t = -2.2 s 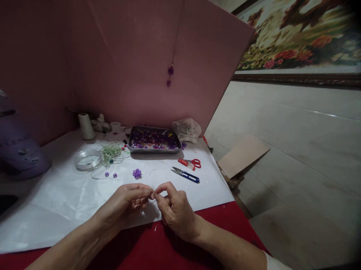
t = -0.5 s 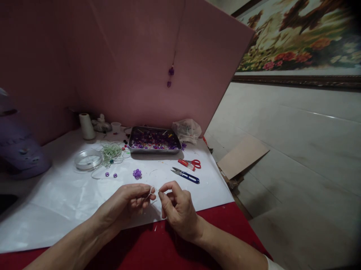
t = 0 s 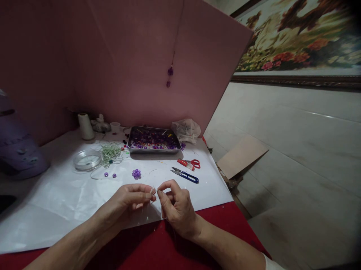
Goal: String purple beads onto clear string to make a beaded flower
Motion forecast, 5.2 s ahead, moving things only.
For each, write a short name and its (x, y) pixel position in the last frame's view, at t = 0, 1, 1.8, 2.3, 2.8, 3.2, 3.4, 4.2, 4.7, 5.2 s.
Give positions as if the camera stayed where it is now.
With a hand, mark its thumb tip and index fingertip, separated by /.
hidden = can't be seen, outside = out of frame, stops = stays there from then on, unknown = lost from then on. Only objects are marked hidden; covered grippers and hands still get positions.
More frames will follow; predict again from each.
thin clear beading string: (156, 195) (153, 196) (161, 200) (155, 195) (154, 196) (154, 197) (153, 198) (152, 202) (159, 201) (159, 200)
left hand: (156, 196)/(157, 194) (154, 188)/(153, 189) (161, 196)/(157, 202) (156, 189)/(152, 197) (157, 189)/(150, 198) (156, 190)/(150, 199) (156, 190)/(151, 196) (154, 190)/(151, 189) (156, 190)/(152, 192) (156, 192)/(152, 192)
right hand: (160, 193)/(158, 194) (159, 199)/(159, 201) (169, 177)/(169, 183) (159, 193)/(159, 197) (155, 195)/(157, 203) (155, 201)/(155, 209) (155, 198)/(157, 207) (153, 217)/(158, 226) (160, 188)/(163, 195) (164, 184)/(167, 192)

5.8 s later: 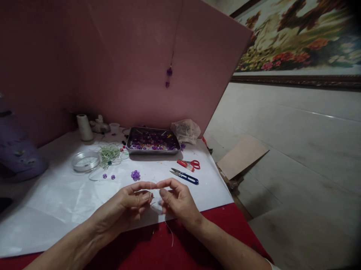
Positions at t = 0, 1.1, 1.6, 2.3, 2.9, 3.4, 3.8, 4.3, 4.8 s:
thin clear beading string: (155, 200) (151, 202) (151, 203) (151, 201) (156, 204) (161, 205) (162, 205) (162, 206) (159, 203)
left hand: (154, 193)/(156, 185) (146, 181)/(144, 188) (141, 178)/(139, 184) (148, 179)/(145, 187) (157, 187)/(155, 188) (162, 203)/(161, 203) (160, 196)/(160, 199) (163, 200)/(159, 206) (161, 196)/(155, 204)
right hand: (159, 188)/(157, 187) (153, 204)/(157, 208) (155, 208)/(161, 211) (151, 204)/(149, 191) (155, 197)/(159, 200) (159, 193)/(162, 196) (163, 193)/(165, 194) (163, 190)/(164, 193) (164, 202)/(164, 200)

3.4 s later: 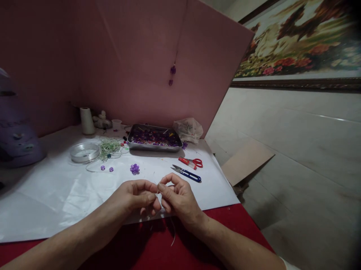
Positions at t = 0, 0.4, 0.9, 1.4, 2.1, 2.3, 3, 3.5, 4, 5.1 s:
left hand: (161, 195)/(160, 195) (159, 186)/(160, 190) (163, 189)/(158, 198) (161, 186)/(153, 195) (160, 194)/(155, 199) (157, 186)/(151, 193) (161, 192)/(159, 199) (162, 193)/(162, 200) (165, 192)/(161, 199) (158, 189)/(155, 197)
right hand: (158, 184)/(161, 188) (162, 183)/(165, 185) (163, 180)/(164, 185) (164, 193)/(163, 191) (164, 192)/(155, 190) (168, 192)/(161, 189) (166, 198)/(160, 199) (165, 198)/(162, 201) (165, 195)/(163, 200) (163, 197)/(162, 194)

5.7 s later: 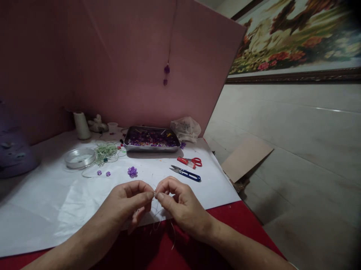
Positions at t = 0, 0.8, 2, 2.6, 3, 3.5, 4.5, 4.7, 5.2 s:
left hand: (157, 190)/(153, 202) (157, 189)/(150, 200) (160, 200)/(156, 202) (157, 195)/(156, 203) (157, 197)/(153, 205) (158, 192)/(156, 203) (152, 194)/(151, 198) (151, 192)/(149, 195) (152, 187)/(156, 202)
right hand: (160, 193)/(156, 199) (164, 197)/(157, 190) (162, 201)/(157, 200) (163, 200)/(159, 201) (162, 202)/(159, 202) (163, 199)/(156, 201) (163, 200)/(155, 202) stops

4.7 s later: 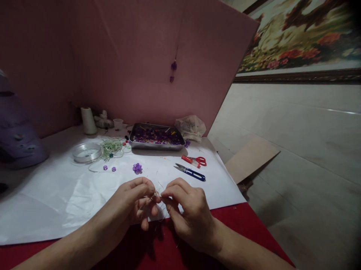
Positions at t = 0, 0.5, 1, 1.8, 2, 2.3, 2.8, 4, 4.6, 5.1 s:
thin clear beading string: (160, 198) (159, 199) (158, 201) (157, 200) (158, 200) (158, 202) (159, 202) (169, 202) (169, 202) (160, 197)
left hand: (157, 188)/(155, 192) (159, 184)/(162, 199) (162, 192)/(158, 201) (153, 184)/(150, 191) (155, 185)/(150, 193) (157, 183)/(154, 193) (164, 186)/(160, 198) (166, 195)/(166, 204) (167, 194)/(159, 203) (161, 189)/(159, 200)
right hand: (169, 200)/(161, 199) (168, 199)/(161, 199) (169, 203)/(159, 202) (169, 206)/(161, 208) (169, 202)/(162, 204) (161, 198)/(164, 199) (160, 196)/(157, 186) (170, 182)/(171, 189) (171, 181)/(167, 183) (167, 198)/(165, 204)

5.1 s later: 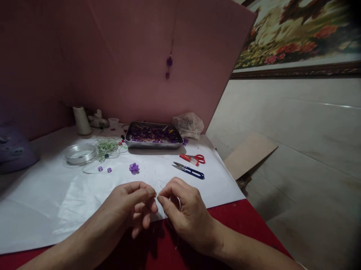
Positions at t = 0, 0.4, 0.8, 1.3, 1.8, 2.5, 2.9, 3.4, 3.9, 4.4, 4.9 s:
thin clear beading string: (157, 198) (156, 198) (156, 197) (160, 198) (163, 201) (163, 202) (162, 203) (163, 201) (162, 201) (157, 198) (155, 199)
left hand: (158, 190)/(156, 202) (156, 187)/(155, 198) (157, 187)/(153, 198) (160, 192)/(156, 210) (160, 191)/(160, 201) (159, 196)/(159, 204) (160, 196)/(156, 205) (159, 196)/(159, 202) (163, 193)/(154, 204) (159, 189)/(152, 200) (154, 192)/(151, 202)
right hand: (164, 198)/(162, 206) (164, 200)/(162, 209) (161, 198)/(159, 199) (162, 198)/(155, 189) (163, 188)/(166, 195) (164, 188)/(167, 196) (163, 189)/(166, 198) (166, 187)/(169, 196) (164, 187)/(167, 197) (163, 203)/(160, 203) (163, 206)/(157, 208)

